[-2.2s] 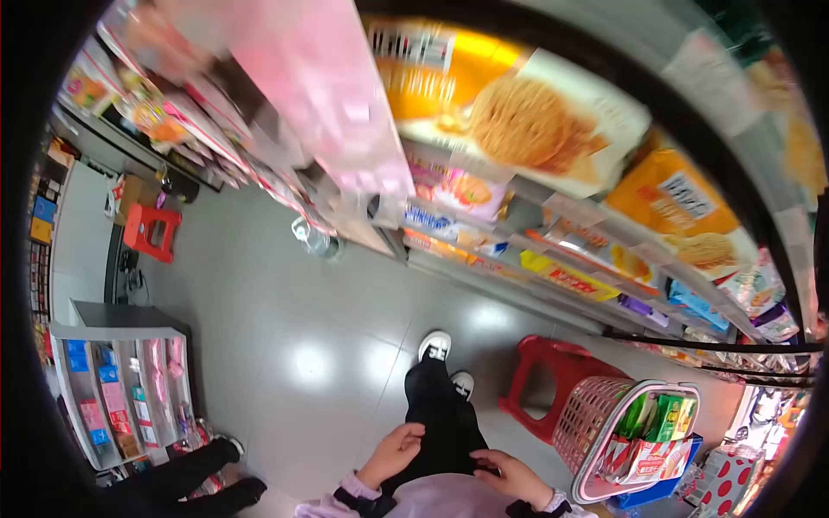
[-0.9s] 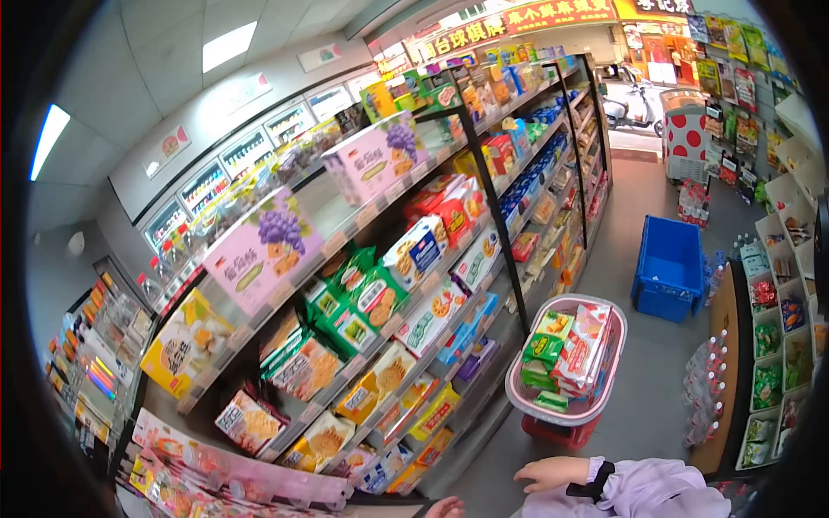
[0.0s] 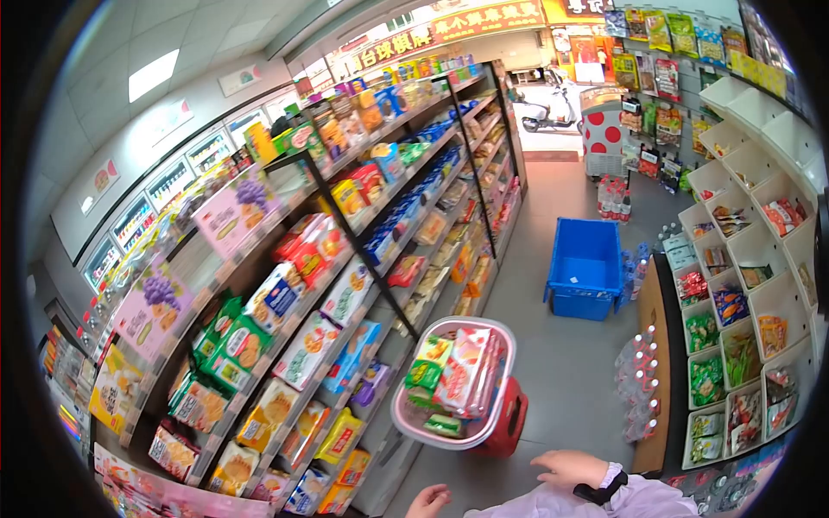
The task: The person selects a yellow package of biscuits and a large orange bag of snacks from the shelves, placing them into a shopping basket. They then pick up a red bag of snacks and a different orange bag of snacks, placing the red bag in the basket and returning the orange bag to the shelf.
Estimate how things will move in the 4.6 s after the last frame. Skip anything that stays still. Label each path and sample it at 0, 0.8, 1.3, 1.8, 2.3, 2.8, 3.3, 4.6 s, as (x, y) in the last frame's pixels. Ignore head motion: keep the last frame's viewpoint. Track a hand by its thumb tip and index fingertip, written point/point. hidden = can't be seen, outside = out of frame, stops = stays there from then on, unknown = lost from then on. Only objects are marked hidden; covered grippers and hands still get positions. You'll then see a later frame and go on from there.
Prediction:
left hand: (446, 495)/(446, 486) (559, 360)/(558, 359) (530, 282)/(528, 283) (512, 256)/(510, 260) (508, 242)/(504, 246) (486, 250)/(484, 254) (465, 269)/(463, 277) (467, 268)/(460, 271)
right hand: (539, 479)/(533, 463) (637, 366)/(634, 358) (599, 267)/(596, 263) (565, 220)/(561, 221) (538, 206)/(533, 207) (497, 229)/(493, 231) (478, 243)/(472, 239) (477, 252)/(472, 249)

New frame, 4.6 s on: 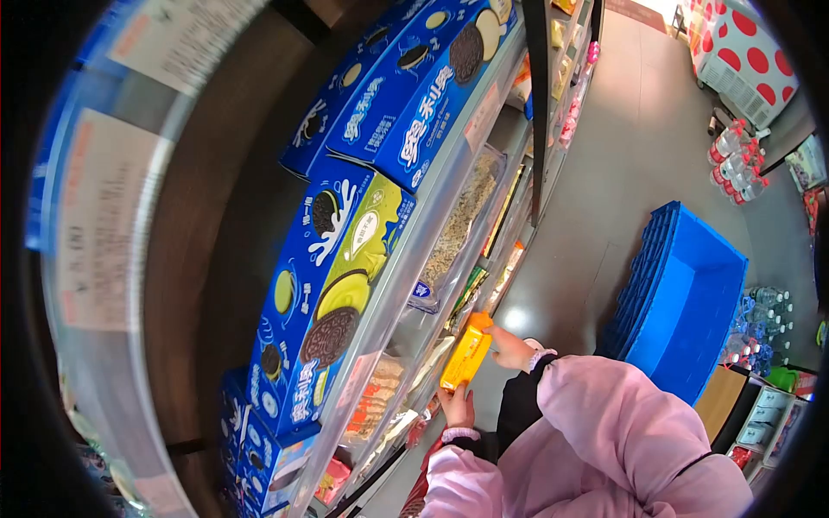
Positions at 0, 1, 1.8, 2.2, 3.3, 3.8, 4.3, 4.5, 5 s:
orange biscuit pack: (466, 352) (554, 510) outside outside outside outside outside outside (344, 517)
left hand: (464, 385)/(448, 376) outside/(524, 514) outside outside outside outside outside outside outside
right hand: (493, 352)/(485, 330) (599, 512)/(600, 487) outside outside outside outside outside outside outside/(360, 516)

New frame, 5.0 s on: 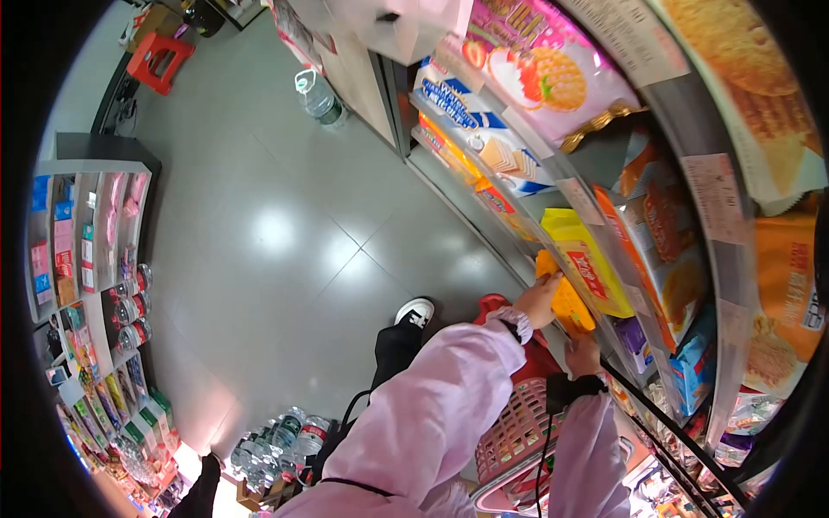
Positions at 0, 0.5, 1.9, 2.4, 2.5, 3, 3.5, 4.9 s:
orange biscuit pack: (565, 295) (560, 280) (556, 273) stops
left hand: (551, 306)/(561, 269) (555, 284)/(556, 253) (399, 431)/(407, 414) outside outside outside outside (634, 493)/(634, 488)
right hand: (565, 342)/(572, 337) (568, 320)/(574, 310) (417, 490)/(417, 466) outside outside outside outside (622, 514)/(624, 509)

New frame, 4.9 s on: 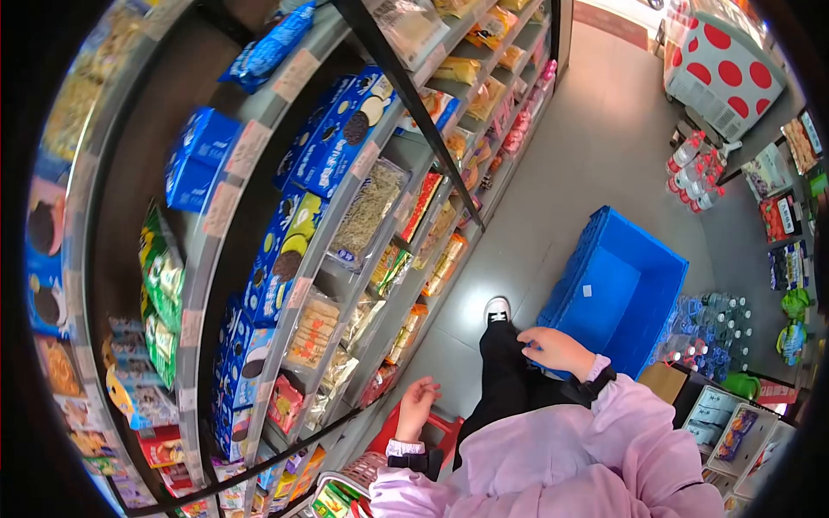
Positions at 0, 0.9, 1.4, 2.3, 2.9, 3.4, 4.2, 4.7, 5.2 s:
pale yellow pastry pack: (437, 233) (437, 233) (437, 245) (482, 333) (471, 437) (424, 502) outside outside outside
left hand: (431, 391)/(431, 379) (423, 265)/(412, 271) (418, 268)/(414, 270) (462, 367)/(457, 359) (449, 477)/(436, 468) outside outside outside outside
right hand: (525, 353)/(522, 339) (448, 222)/(457, 203) (452, 217)/(456, 201) (511, 325)/(510, 298) (510, 458)/(500, 422) outside/(423, 514) outside outside outside

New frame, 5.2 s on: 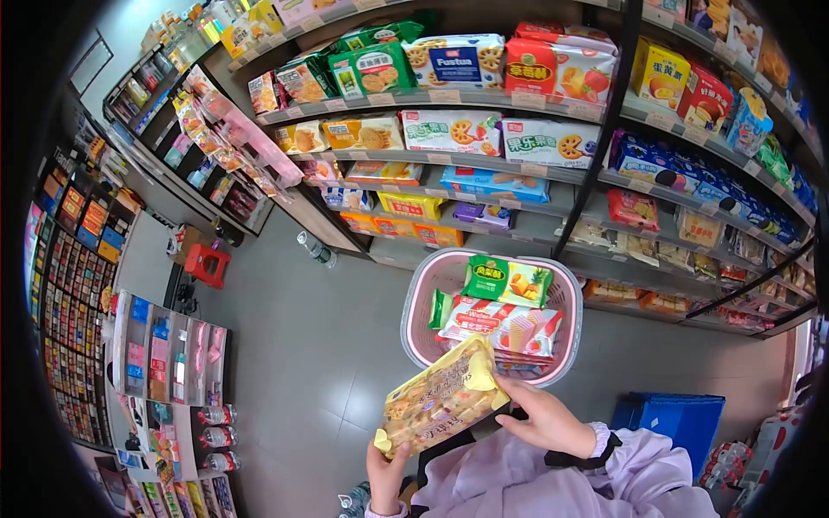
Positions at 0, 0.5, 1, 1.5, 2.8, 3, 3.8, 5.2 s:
pale yellow pastry pack: (440, 399) (303, 346) (305, 320) (333, 289) (390, 233) (382, 238) (407, 254) (491, 249)
left hand: (407, 444)/(390, 429) (284, 379)/(280, 364) (280, 347)/(279, 333) (288, 316)/(295, 308) (354, 227)/(365, 235) (347, 233)/(359, 241) (379, 244)/(385, 250) (462, 235)/(468, 240)
right hand: (502, 422)/(500, 380) (329, 373)/(340, 335) (312, 353)/(332, 319) (352, 327)/(369, 288) (384, 239)/(407, 227) (377, 246)/(400, 230) (412, 258)/(436, 261) (487, 243)/(504, 259)

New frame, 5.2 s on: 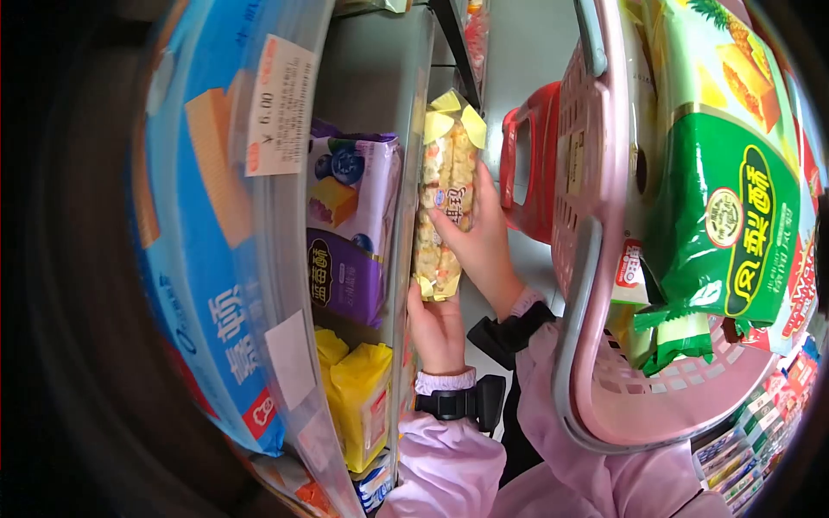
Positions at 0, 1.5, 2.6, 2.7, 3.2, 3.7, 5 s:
pale yellow pastry pack: (447, 198) (421, 199) hidden hidden hidden hidden hidden
left hand: (413, 281)/(422, 259) (442, 280)/(407, 247) (469, 339)/(433, 316) (485, 369)/(453, 348) (494, 517)/(489, 498) unknown
right hand: (436, 214)/(475, 159) (399, 233)/(418, 179) (471, 284)/(489, 249) (506, 332)/(515, 305) outside unknown

